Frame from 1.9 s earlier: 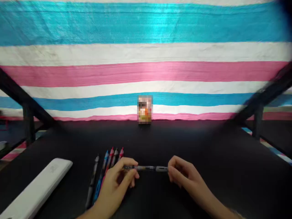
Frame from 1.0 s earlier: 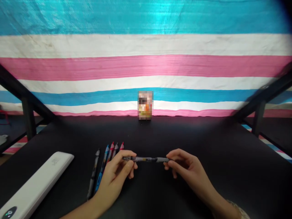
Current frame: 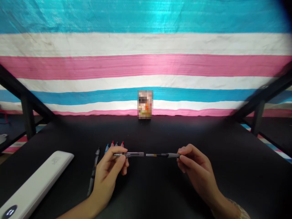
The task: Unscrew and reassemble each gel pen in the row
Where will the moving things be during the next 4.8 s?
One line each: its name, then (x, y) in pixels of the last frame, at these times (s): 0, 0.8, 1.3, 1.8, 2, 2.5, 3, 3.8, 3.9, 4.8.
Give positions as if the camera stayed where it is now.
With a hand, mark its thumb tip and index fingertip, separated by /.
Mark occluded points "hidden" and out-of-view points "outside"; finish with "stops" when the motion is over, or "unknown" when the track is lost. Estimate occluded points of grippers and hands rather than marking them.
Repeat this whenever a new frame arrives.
gray gel pen: (149, 155) (151, 168) (149, 162) (148, 161) (148, 161) (148, 162) (148, 162) (145, 167) (143, 165) (136, 177)
left hand: (123, 155)/(125, 151) (134, 165)/(137, 162) (135, 161)/(137, 159) (135, 159)/(136, 157) (134, 159)/(136, 157) (135, 160)/(136, 158) (136, 161)/(137, 159) (136, 158)/(136, 153) (134, 156)/(135, 152) (134, 157)/(132, 146)
right hand: (180, 155)/(182, 156) (168, 165)/(170, 172) (168, 166)/(163, 163) (168, 165)/(166, 165) (167, 167)/(163, 161) (168, 167)/(167, 171) (166, 168)/(165, 168) (159, 187)/(162, 185) (160, 192)/(159, 181) (164, 176)/(158, 173)

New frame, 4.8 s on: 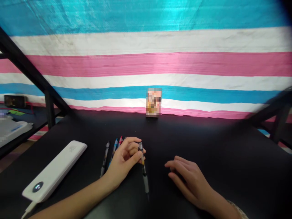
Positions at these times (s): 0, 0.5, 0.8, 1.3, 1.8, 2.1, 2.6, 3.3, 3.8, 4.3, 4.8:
gray gel pen: (144, 170) (145, 171) (144, 171) (136, 155) (128, 162) (128, 162) (128, 161) (162, 171) (166, 171) (167, 172) (168, 171)
gray gel pen: (105, 161) (105, 161) (105, 161) (105, 161) (105, 161) (105, 162) (106, 163) (143, 173) (144, 172) (146, 172) (145, 175)
blue gel pen: (113, 154) (113, 154) (113, 154) hidden hidden hidden (110, 163) (147, 173) (149, 171) (150, 171) (151, 173)
pink gel pen: (120, 142) (120, 142) (120, 142) hidden hidden hidden (115, 161) (151, 170) (154, 169) stops
gray gel pen: hidden hidden hidden hidden hidden hidden (119, 160) (155, 171) (158, 170) stops
pink gel pen with blue grip: (131, 140) (131, 140) (131, 140) (131, 140) (131, 140) (131, 140) (122, 162) (159, 172) (162, 170) stops
left hand: (143, 151)/(141, 142) (144, 152)/(141, 141) (144, 152)/(142, 143) (136, 140)/(134, 131) (134, 147)/(136, 140) (133, 148)/(134, 140) (113, 200)/(129, 163) (160, 209)/(172, 176) (166, 205)/(175, 171) (162, 193)/(168, 168) (130, 143)/(128, 154)
right hand: (171, 172)/(166, 169) (171, 172)/(166, 170) (171, 171)/(166, 170) (170, 172)/(165, 173) (170, 171)/(165, 173) (170, 170)/(166, 172) (168, 170)/(164, 172) (173, 163)/(168, 165) (171, 161)/(166, 163) (172, 160)/(168, 163) (180, 155)/(173, 156)

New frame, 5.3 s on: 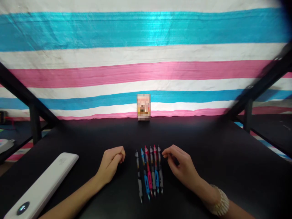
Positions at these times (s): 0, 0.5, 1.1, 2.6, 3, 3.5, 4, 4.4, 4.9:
gray gel pen: (139, 176) (139, 176) (140, 177) (146, 158) (147, 157) stops
left hand: (121, 153)/(120, 164) (129, 158)/(133, 158) (133, 162)/(139, 167) (131, 158)/(135, 155) (132, 157)/(136, 154) (131, 157)/(135, 153) stops
right hand: (170, 155)/(164, 157) (167, 153)/(164, 155) (166, 152)/(166, 160) (164, 156)/(164, 165) (164, 152)/(167, 167) (162, 154)/(165, 161) (162, 154)/(165, 161) (162, 152)/(162, 157) (164, 155)/(166, 155)

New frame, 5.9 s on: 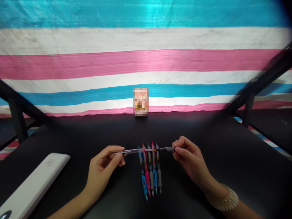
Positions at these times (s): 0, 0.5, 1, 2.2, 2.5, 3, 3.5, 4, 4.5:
gray gel pen: (145, 150) (145, 153) (145, 158) (144, 157) (144, 158) (144, 162) (125, 159) (109, 175) (106, 178)
left hand: (120, 153)/(123, 149) (125, 157)/(128, 153) (128, 160)/(131, 156) (127, 156)/(130, 154) (128, 157)/(131, 153) (125, 162)/(131, 158) (123, 150)/(123, 148) (122, 150)/(120, 142) (122, 152)/(121, 143)
right hand: (175, 148)/(179, 150) (169, 152)/(173, 152) (166, 157)/(167, 168) (163, 159)/(162, 163) (164, 159)/(165, 168) (162, 160)/(174, 174) (159, 174)/(152, 170) (160, 169)/(151, 160) (159, 169)/(151, 162)

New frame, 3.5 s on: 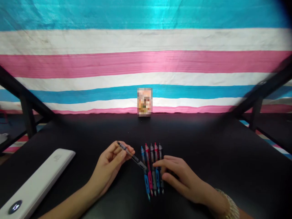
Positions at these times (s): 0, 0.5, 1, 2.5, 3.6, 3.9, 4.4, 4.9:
gray gel pen: (133, 156) (127, 167) (126, 168) (104, 170) (109, 155) stops
blue gel pen: (146, 173) (146, 173) (146, 173) (146, 173) (142, 177) (144, 172) (137, 162) (136, 160)
left hand: (127, 149)/(127, 147) (126, 149)/(124, 141) (126, 150)/(125, 142) (115, 153)/(114, 145) (143, 175)/(145, 175) (138, 172)/(148, 168) (134, 166)/(141, 156) (132, 164)/(140, 154)
right hand: (162, 174)/(154, 169) (163, 169)/(154, 160) (162, 169)/(154, 162) (161, 173)/(154, 164) (166, 163)/(158, 159) (158, 178)/(158, 182) (161, 127)/(151, 118) (160, 113)/(151, 102)

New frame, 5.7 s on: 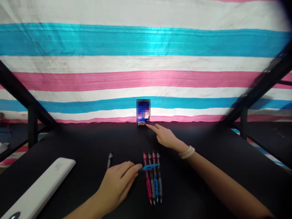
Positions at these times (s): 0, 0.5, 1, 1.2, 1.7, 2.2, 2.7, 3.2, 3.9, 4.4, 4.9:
blue gel pen: (139, 170) (140, 170) (143, 172) (143, 171) (143, 175) (145, 175) (148, 170) (146, 168) stops
left hand: (134, 172)/(142, 166) (133, 172)/(141, 166) (139, 176)/(141, 168) (136, 173)/(140, 166) (134, 177)/(137, 181) (134, 179)/(139, 174) (134, 175)/(138, 165) (130, 168)/(135, 167) (130, 167)/(135, 169) stops
right hand: (159, 134)/(147, 125) (154, 136)/(148, 139) (156, 172)/(158, 179) (158, 172)/(154, 176) (160, 170)/(156, 179) (161, 169)/(163, 183) (162, 169)/(166, 180) (160, 168)/(161, 177) (162, 161)/(167, 178) (160, 165)/(164, 175) (160, 163)/(163, 174)

